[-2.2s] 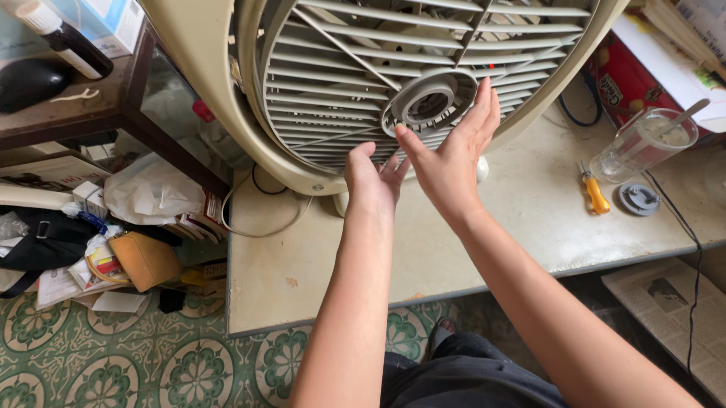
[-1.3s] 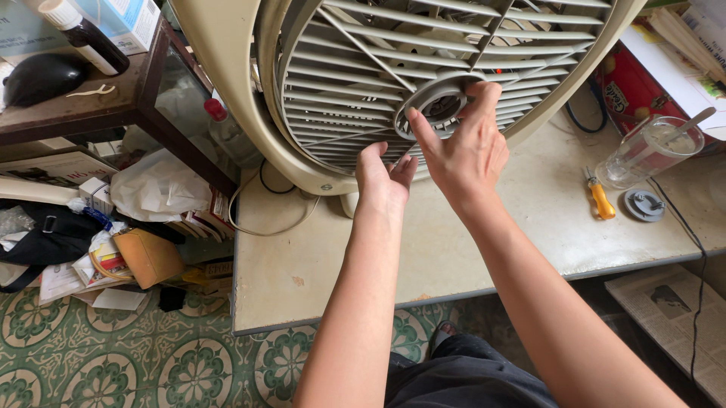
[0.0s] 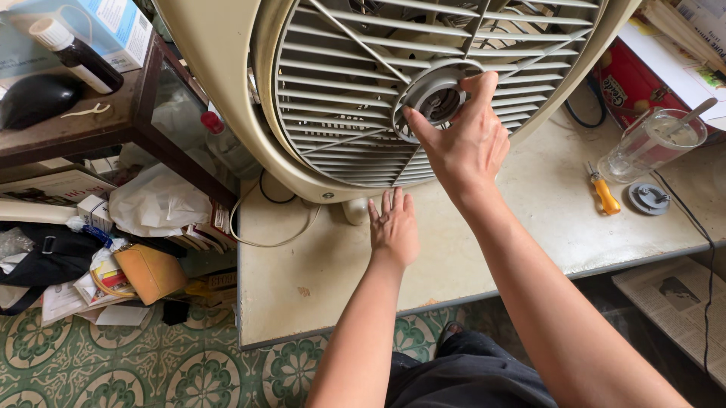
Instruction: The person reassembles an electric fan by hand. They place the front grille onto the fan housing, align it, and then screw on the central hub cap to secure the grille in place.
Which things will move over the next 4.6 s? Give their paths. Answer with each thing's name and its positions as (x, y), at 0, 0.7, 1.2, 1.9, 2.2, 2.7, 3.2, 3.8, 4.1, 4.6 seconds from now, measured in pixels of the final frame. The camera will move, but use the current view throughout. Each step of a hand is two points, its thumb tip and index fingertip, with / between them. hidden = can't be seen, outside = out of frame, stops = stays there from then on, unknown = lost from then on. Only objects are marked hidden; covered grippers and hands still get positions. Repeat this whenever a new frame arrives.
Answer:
left hand: (402, 230)/(404, 196) (410, 228)/(402, 193) (411, 229)/(403, 193) (415, 230)/(404, 191) (420, 231)/(405, 188) (417, 234)/(405, 192) (420, 232)/(407, 193) stops
right hand: (410, 113)/(470, 87) (405, 117)/(463, 90) (407, 120)/(460, 91) (413, 117)/(462, 88) (415, 108)/(470, 90) (419, 95)/(468, 101) (431, 86)/(470, 102) (416, 96)/(472, 98) (415, 103)/(469, 102) (412, 109)/(471, 102)

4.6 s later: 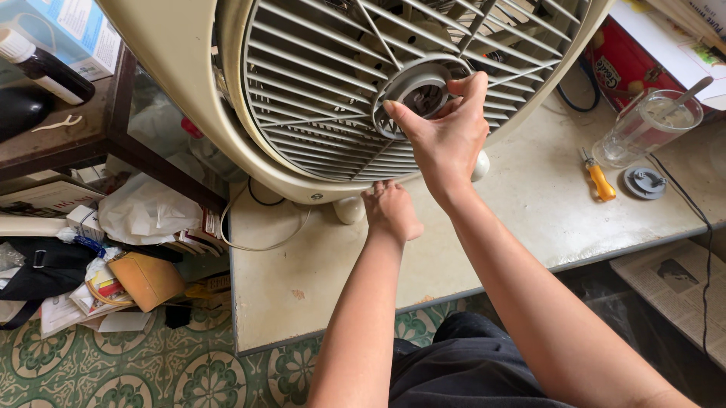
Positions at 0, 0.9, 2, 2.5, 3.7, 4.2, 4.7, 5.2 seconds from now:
right hand: (390, 105)/(452, 94) (393, 110)/(454, 89) (416, 117)/(458, 85) (432, 103)/(461, 83) (394, 115)/(454, 88) (395, 115)/(451, 88) (396, 116)/(447, 86) (398, 120)/(437, 82)

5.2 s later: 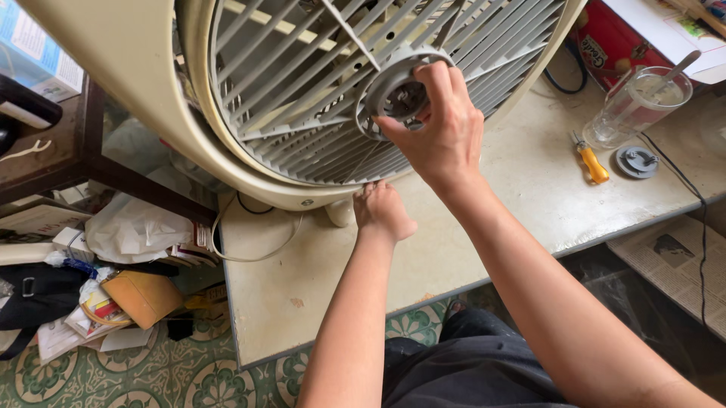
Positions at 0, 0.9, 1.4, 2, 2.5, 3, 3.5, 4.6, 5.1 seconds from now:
left hand: (402, 223)/(388, 195) (405, 222)/(388, 196) (400, 223)/(391, 209) (399, 215)/(383, 187) (407, 209)/(394, 180) (399, 195)/(384, 177) (399, 192)/(387, 178) (390, 174)/(395, 171) (391, 176)/(389, 170)

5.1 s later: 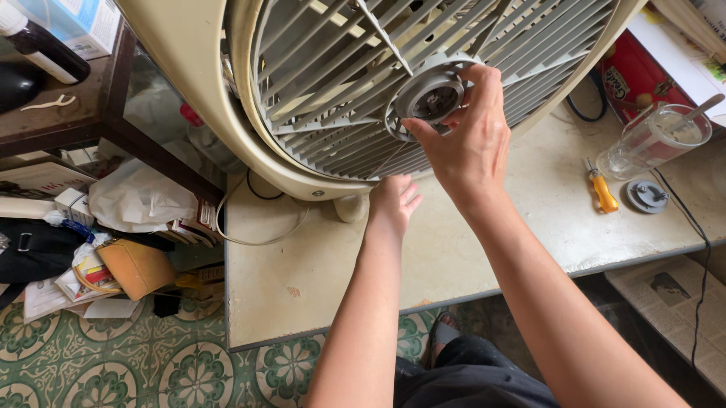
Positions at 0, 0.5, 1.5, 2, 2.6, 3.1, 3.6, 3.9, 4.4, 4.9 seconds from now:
left hand: (404, 177)/(402, 172) (400, 174)/(400, 168) (384, 163)/(389, 166) (345, 142)/(359, 142) (352, 130)/(356, 135) (348, 130)/(372, 132) (349, 130)/(372, 131) (351, 129)/(367, 134) (359, 120)/(351, 126) (370, 114)/(331, 173)
right hand: (408, 121)/(464, 75) (436, 111)/(463, 81) (496, 127)/(555, 93) (499, 81)/(561, 89) (498, 87)/(557, 98) (499, 74)/(572, 93) (498, 68)/(573, 88) (496, 66)/(566, 88) (495, 82)/(539, 115) (490, 94)/(508, 123)

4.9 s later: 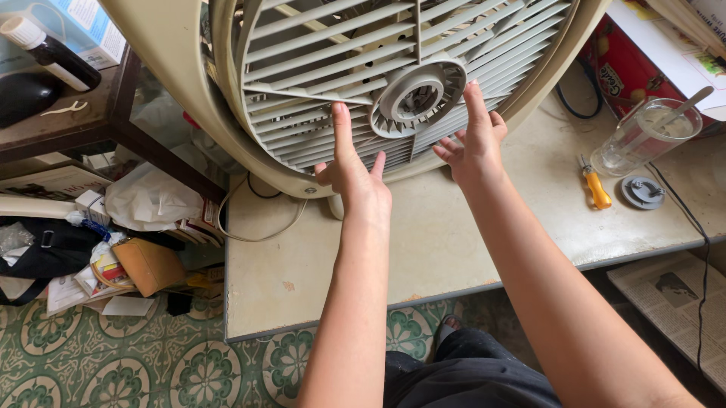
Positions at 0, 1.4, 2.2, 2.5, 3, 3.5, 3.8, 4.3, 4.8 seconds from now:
left hand: (345, 107)/(320, 167) (332, 106)/(315, 163) (328, 107)/(319, 161) (342, 113)/(319, 167) (410, 184)/(393, 184) (411, 212)/(390, 176) (397, 221)/(390, 178) (396, 223)/(389, 185) (394, 222)/(386, 185)
right hand: (471, 87)/(496, 116) (465, 88)/(495, 116) (371, 126)/(473, 69) (378, 115)/(485, 70) (383, 116)/(480, 77) (378, 115)/(480, 65) (384, 113)/(477, 64) (375, 110)/(457, 66) (377, 117)/(447, 64)

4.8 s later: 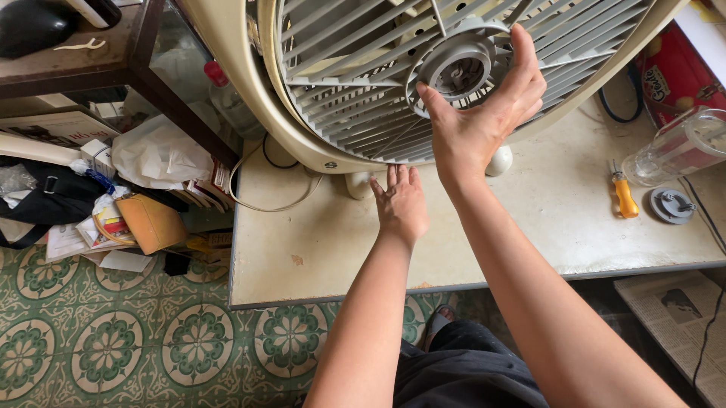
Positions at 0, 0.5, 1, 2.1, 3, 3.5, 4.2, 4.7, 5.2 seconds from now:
left hand: (413, 208)/(409, 168) (417, 199)/(406, 154) (416, 187)/(419, 158) (414, 179)/(413, 158) (416, 181)/(414, 157) (415, 182)/(408, 157) (417, 185)/(413, 161) (421, 185)/(421, 162) (418, 190)/(412, 161)
right hand: (421, 92)/(517, 38) (421, 91)/(511, 30) (417, 86)/(512, 31) (424, 96)/(504, 36) (442, 110)/(467, 40) (446, 110)/(464, 43) (449, 107)/(485, 45) (458, 108)/(493, 42) (459, 109)/(490, 37)

